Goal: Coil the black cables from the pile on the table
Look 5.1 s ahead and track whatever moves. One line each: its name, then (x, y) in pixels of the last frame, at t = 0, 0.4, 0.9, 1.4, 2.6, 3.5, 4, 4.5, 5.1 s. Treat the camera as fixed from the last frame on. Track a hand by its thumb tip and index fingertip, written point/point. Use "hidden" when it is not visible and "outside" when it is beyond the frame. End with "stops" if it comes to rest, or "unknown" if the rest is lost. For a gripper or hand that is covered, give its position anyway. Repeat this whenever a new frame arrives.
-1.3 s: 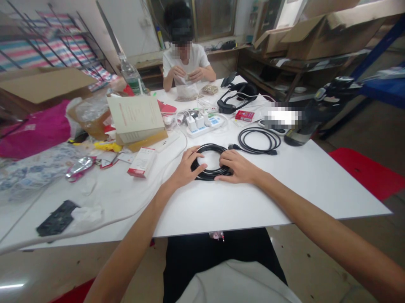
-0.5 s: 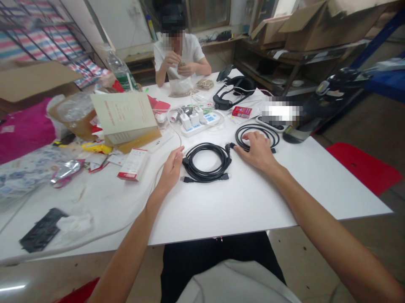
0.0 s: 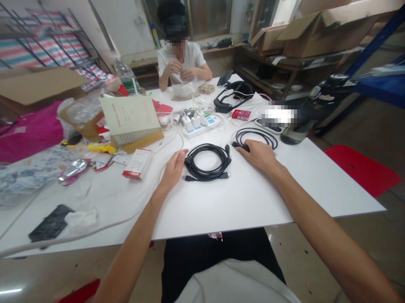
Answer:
black coiled cable: (256, 139) (263, 128) (243, 111) (185, 141) (214, 127) (191, 146) (208, 110) (214, 138) (220, 165)
black coiled cable bundle: (208, 162) (208, 162) (208, 162) (208, 162) (208, 162) (208, 162) (208, 162) (208, 162) (218, 173)
left hand: (184, 153)/(189, 152) (185, 153)/(190, 153) (195, 162)/(197, 157) (176, 149)/(186, 157) (172, 149)/(178, 152) (175, 149)/(180, 147) (205, 173)/(203, 154) (212, 191)/(210, 172) (211, 193)/(206, 166)
right hand: (237, 148)/(245, 150) (246, 134)/(251, 137) (232, 130)/(236, 134) (180, 153)/(191, 156) unknown

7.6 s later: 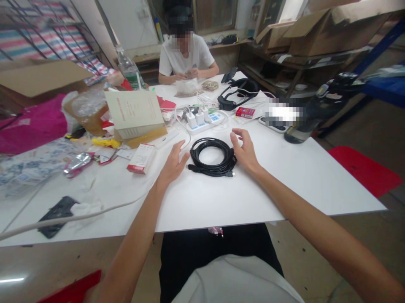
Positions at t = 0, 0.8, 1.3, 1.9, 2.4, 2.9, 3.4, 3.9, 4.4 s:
black coiled cable: (211, 155) (211, 155) (211, 155) (215, 146) (247, 128) stops
black coiled cable bundle: (212, 158) (212, 158) (212, 158) (217, 150) (248, 132) stops
left hand: (189, 154)/(186, 141) (182, 147)/(186, 143) (183, 146)/(185, 145) (185, 149)/(187, 147) (185, 153)/(188, 147) stops
right hand: (232, 134)/(232, 132) (239, 129)/(234, 131) (233, 139)/(227, 138) (213, 170)/(221, 160) (237, 141)/(246, 134) (254, 127)/(258, 124) (255, 127)/(258, 124) (257, 126)/(261, 123) (269, 121)/(269, 118)

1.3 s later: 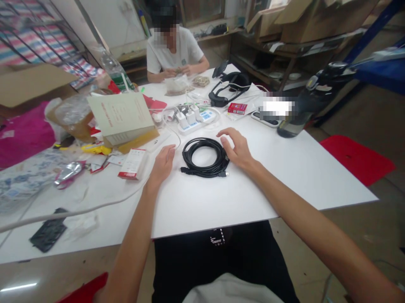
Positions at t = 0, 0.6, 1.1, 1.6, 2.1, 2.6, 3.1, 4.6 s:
black coiled cable: (205, 156) (207, 146) (239, 126) (240, 128) (239, 126) (240, 127) (241, 127) hidden
black coiled cable bundle: (206, 158) (209, 151) (240, 130) stops
left hand: (174, 150)/(177, 147) (176, 152)/(180, 149) (176, 157)/(179, 150) (177, 156)/(180, 151) (177, 157)/(181, 151) (178, 157)/(181, 151) (178, 157)/(182, 151) (180, 160)/(181, 149)
right hand: (223, 140)/(218, 138) (207, 171)/(215, 160) (230, 140)/(239, 131) (245, 125)/(249, 121) (246, 124)/(249, 121) (248, 123)/(251, 121) (259, 117)/(259, 114) unknown

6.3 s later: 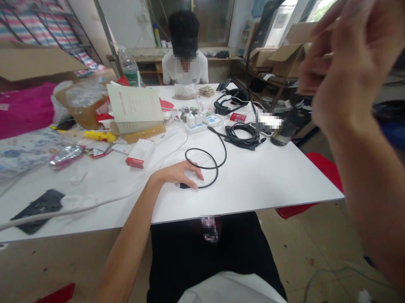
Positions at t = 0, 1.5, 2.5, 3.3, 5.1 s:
black coiled cable: (221, 141) (212, 173) stops
left hand: (198, 189)/(203, 181) (196, 152)/(198, 150) (182, 141)/(183, 139) (202, 157)/(202, 153) (198, 158)/(203, 150)

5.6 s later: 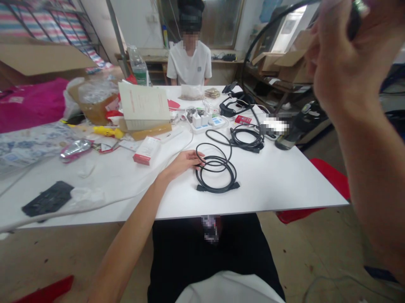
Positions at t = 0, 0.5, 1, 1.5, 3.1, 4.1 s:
black coiled cable: (227, 139) (221, 148) (214, 152) (216, 148) (222, 172) (222, 172)
left hand: (206, 161)/(205, 158) (197, 147)/(201, 152) (200, 147)/(202, 149) (193, 144)/(192, 141) (204, 150)/(205, 150) (186, 137)/(187, 141)

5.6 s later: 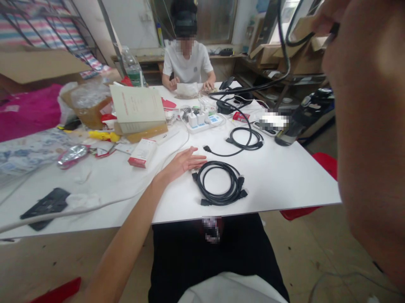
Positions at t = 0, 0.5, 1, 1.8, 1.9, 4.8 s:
black coiled cable: hidden (219, 138) (230, 150) (201, 175) (201, 175) (227, 165)
black coiled cable bundle: (246, 139) (246, 139) (246, 139) (246, 139) (246, 139) (273, 96)
left hand: (195, 148)/(200, 150) (202, 164)/(206, 156) (198, 162)/(200, 155) (186, 195)/(183, 175) (186, 194)/(187, 178) (233, 200)/(236, 184)

